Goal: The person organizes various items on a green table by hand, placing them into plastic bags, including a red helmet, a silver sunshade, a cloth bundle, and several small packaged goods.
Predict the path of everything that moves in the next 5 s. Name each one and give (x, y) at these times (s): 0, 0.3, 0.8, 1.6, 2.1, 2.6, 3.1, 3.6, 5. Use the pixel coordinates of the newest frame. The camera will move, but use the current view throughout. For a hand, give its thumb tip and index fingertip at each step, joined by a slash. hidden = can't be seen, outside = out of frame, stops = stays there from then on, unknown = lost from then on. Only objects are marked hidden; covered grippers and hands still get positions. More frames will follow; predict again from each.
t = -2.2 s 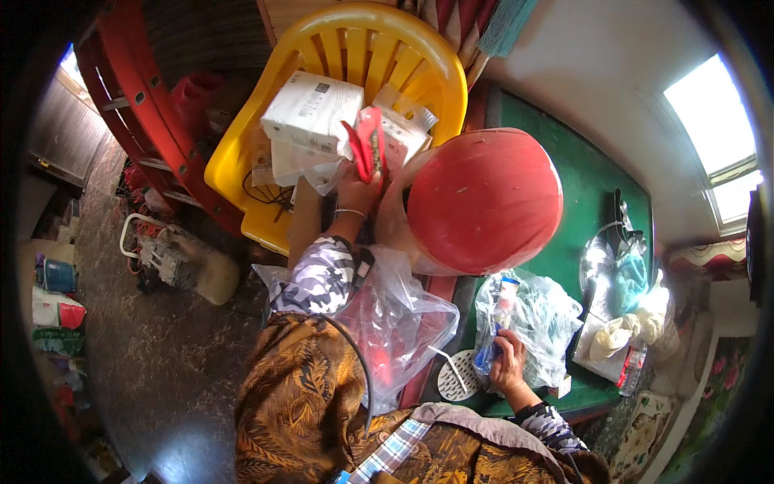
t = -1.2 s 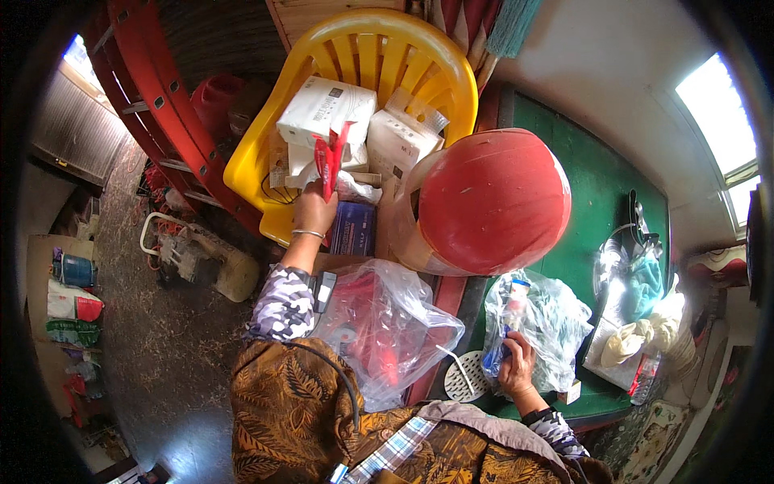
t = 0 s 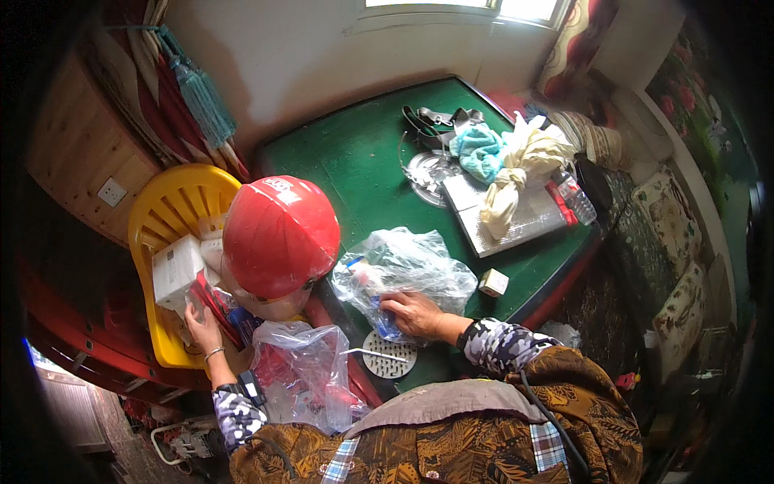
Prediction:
clear plastic bag of small packaged goods: (405, 278) (405, 278) (411, 292) (420, 292) (420, 292) (420, 292) (400, 282) (409, 282) (394, 299)
shiny clear-wrapped metal item: (426, 172) (426, 172) (426, 172) (418, 178) (408, 203) (505, 286) (503, 271) (534, 277) hidden
left hand: (208, 308)/(195, 303) (287, 280)/(285, 269) (375, 292)/(376, 287) (404, 194)/(402, 179) (415, 242)/(410, 214) (496, 311)/(498, 293) (395, 285)/(384, 257) (423, 336)/(425, 327) (341, 350)/(346, 332)
right hand: (398, 318)/(384, 307) (395, 332)/(386, 320) (535, 270)/(533, 269) (537, 282)/(534, 275) (538, 274)/(534, 270) (501, 301)/(488, 280) (504, 280)/(494, 276) (537, 272)/(515, 269) (539, 234)/(538, 234)

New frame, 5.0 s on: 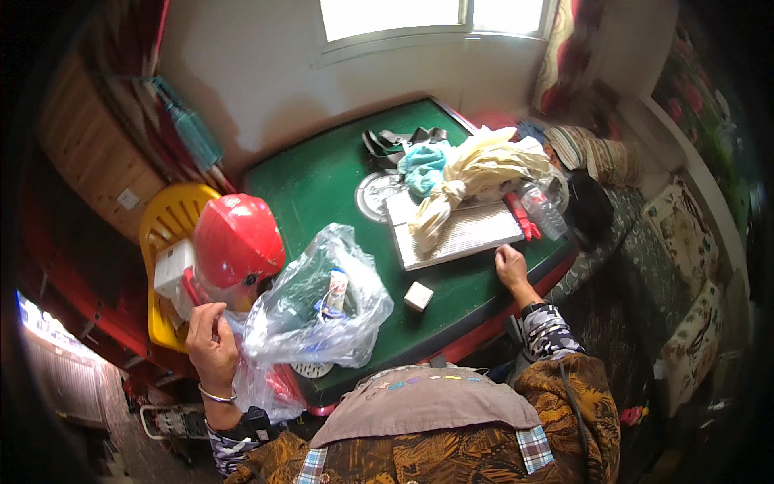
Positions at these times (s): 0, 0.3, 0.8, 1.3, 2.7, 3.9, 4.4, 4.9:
clear plastic bag of small packaged goods: (321, 305) (337, 307) (337, 307) (337, 307) (337, 307) (337, 307) (337, 307) (326, 302)
knotted cream cloth bundle: (474, 175) (474, 175) (481, 161) (355, 79) (329, 163) stops
white plastic-wrapped package: hidden hidden hidden (480, 176) (448, 157) (425, 304) (432, 310) (454, 269)
left hand: (221, 320)/(224, 306) (368, 225)/(379, 206) (433, 205)/(434, 169) (301, 83)/(265, 86) (441, 172)/(433, 154) (398, 307)/(400, 299) (386, 310)/(397, 296) (295, 318)/(281, 297)
right hand: (496, 252)/(496, 252) (495, 266)/(498, 266) (486, 265)/(489, 267) (489, 266)/(492, 266) (489, 266)/(492, 269) (440, 320)/(427, 303) (440, 324)/(433, 306) (455, 284)/(451, 261)

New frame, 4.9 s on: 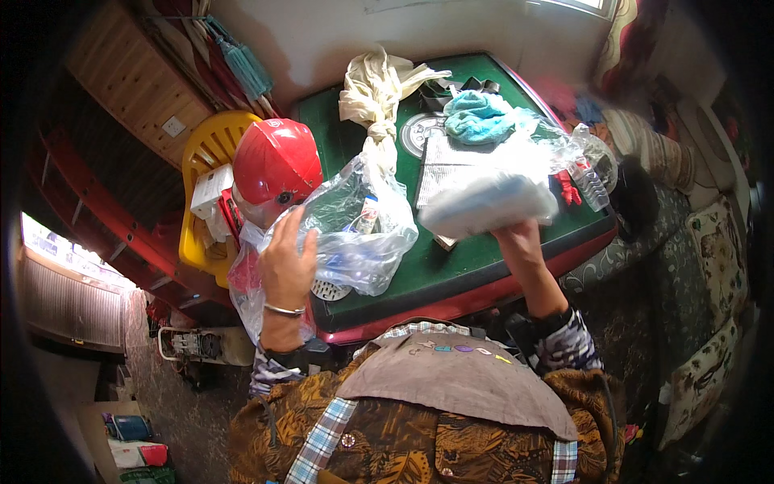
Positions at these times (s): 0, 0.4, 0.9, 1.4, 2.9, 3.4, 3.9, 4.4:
clear plastic bag of small packaged goods: (353, 230) (339, 232) (359, 246) (364, 235) (364, 229) (359, 236) (360, 233) (364, 231)
white plastic-wrapped package: (486, 203) (343, 233) hidden hidden hidden hidden hidden hidden
small white box: (445, 241) (445, 241) (442, 238) (351, 246) hidden hidden hidden hidden
red plastic strap toy: (567, 188) (567, 188) (567, 188) (567, 188) (563, 204) (459, 187) (355, 228) (355, 228)
empty clear plastic bag: (542, 145) (542, 145) (542, 145) (542, 145) (542, 145) (542, 145) (542, 145) (538, 162)
left hand: (314, 233)/(303, 211) (318, 277)/(313, 267) (341, 330)/(342, 324) (344, 323)/(347, 317) (352, 257)/(355, 249) (330, 269)/(328, 250) (309, 271)/(309, 255) (318, 258)/(321, 245)
right hand: (486, 222)/(485, 198) (376, 221)/(365, 206) (440, 245)/(446, 220) (352, 260)/(346, 221) (583, 234)/(571, 225) (500, 201)/(481, 206) (419, 195)/(417, 179) (509, 192)/(507, 179)

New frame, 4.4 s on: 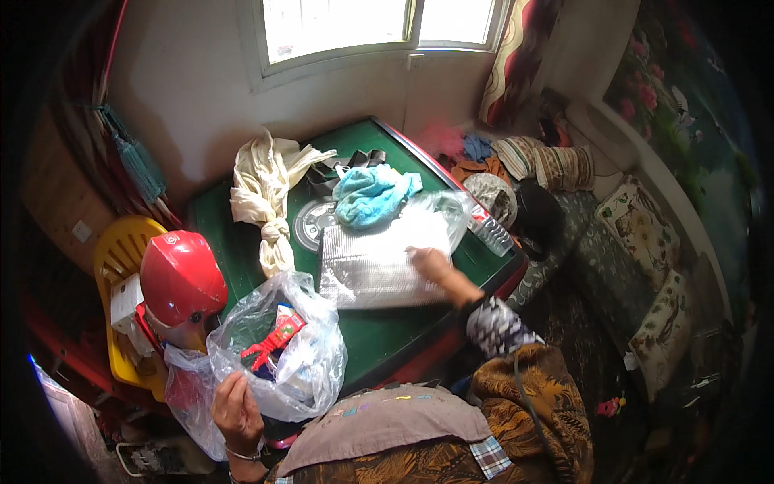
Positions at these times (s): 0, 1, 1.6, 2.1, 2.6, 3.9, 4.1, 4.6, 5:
clear plastic bag of small packaged goods: (279, 347) (294, 324) (290, 326) (287, 321) (298, 325) (312, 373) stops
empty clear plastic bag: (435, 226) (420, 332) (423, 333) (423, 333) (411, 355) (431, 398) (513, 362) (548, 398) (500, 396)
silver folding sunshade: (381, 264) (381, 264) (381, 264) (381, 264) (381, 264) (365, 334) (334, 321) (383, 319) (419, 329)
small clear bluish plastic piece: hidden (441, 268) (433, 262) (407, 254) hidden hidden hidden hidden hidden
left hand: (246, 388)/(244, 378) (255, 373)/(256, 361) (253, 373)/(253, 361) (251, 371)/(251, 360) (260, 362)/(263, 350) (311, 358)/(316, 353) (281, 352)/(289, 347) (321, 352)/(322, 336) (353, 368)/(351, 354)
right hand: (411, 264)/(407, 252) (395, 374)/(386, 370) (447, 258)/(445, 253) (422, 254)/(422, 249) (428, 345)/(429, 333) (444, 385)/(447, 384) (550, 355)/(553, 353) (566, 406)/(573, 407) (498, 372)/(516, 355)

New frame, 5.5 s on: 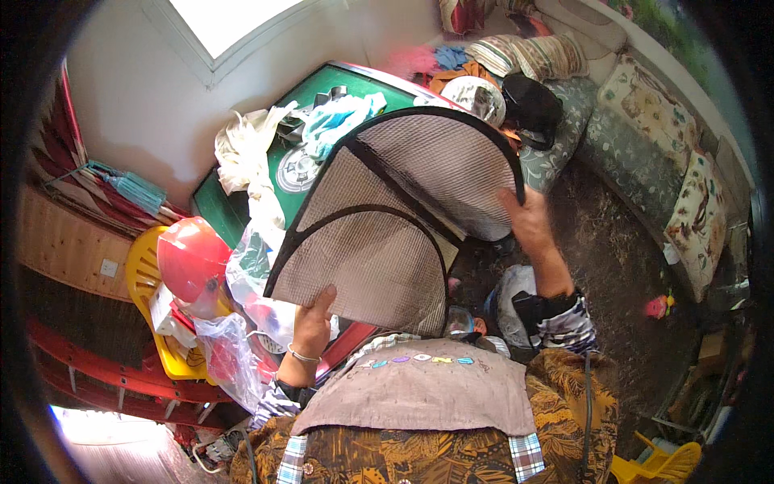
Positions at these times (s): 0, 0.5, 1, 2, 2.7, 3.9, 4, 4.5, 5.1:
large clear plastic bag with red contents: (230, 357) (230, 357) (230, 357) (230, 357) (230, 357) (230, 357) (230, 357) (230, 357) (223, 386)
silver folding sunshade: (393, 224) (416, 173) (482, 209) (443, 235) (397, 235) (439, 232) (440, 229) (436, 105) (210, 282)
left hand: (331, 286)/(331, 276) (398, 266)/(340, 210) (413, 259)/(375, 209) (302, 231)/(304, 219) (328, 229)/(331, 216) (404, 282)/(407, 268) (408, 281)/(410, 266) (254, 283)/(233, 274) (214, 387)/(218, 385)
right hand: (496, 192)/(492, 190) (541, 185)/(532, 183) (582, 231)/(570, 215) (595, 256)/(591, 256) (440, 272)/(430, 251) (497, 224)/(480, 224) (487, 224)/(480, 219) (481, 148)/(488, 120) (220, 258)/(197, 232)

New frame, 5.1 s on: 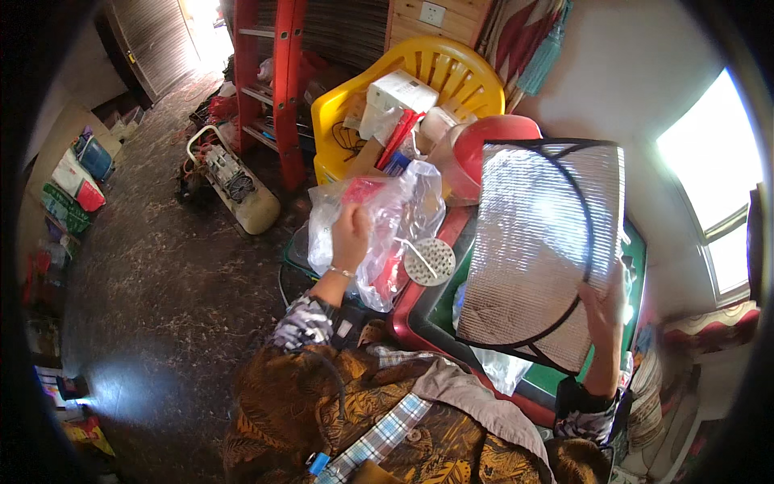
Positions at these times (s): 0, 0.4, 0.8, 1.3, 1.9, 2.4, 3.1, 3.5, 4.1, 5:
large clear plastic bag with red contents: (377, 232) (359, 223) (354, 221) (344, 223) (359, 216) (401, 222) (416, 221) (404, 227) (387, 232) (387, 232)
silver folding sunshade: (544, 248) (438, 256) (412, 252) (360, 255) (351, 245) (397, 228) stops
perforated metal disc with handle: (429, 261) (429, 261) (429, 261) (429, 261) (429, 261) (438, 273) (513, 263) stops
left hand: (364, 210)/(366, 213) (328, 209)/(337, 210) (409, 265)/(415, 256) (410, 261)/(413, 253) (385, 238)/(394, 240) (346, 175)/(359, 174) (394, 159)/(402, 159) (454, 270)/(460, 261) (451, 278)/(455, 273) (451, 274)/(455, 272)
right hand: (586, 284)/(606, 251) (492, 271)/(477, 225) (448, 212)/(442, 204) (411, 218)/(407, 208) (396, 210)/(396, 205) (436, 283)/(425, 243) (510, 255)/(522, 244) (553, 271)/(561, 265) (584, 264)/(582, 240) (580, 230)/(572, 208)

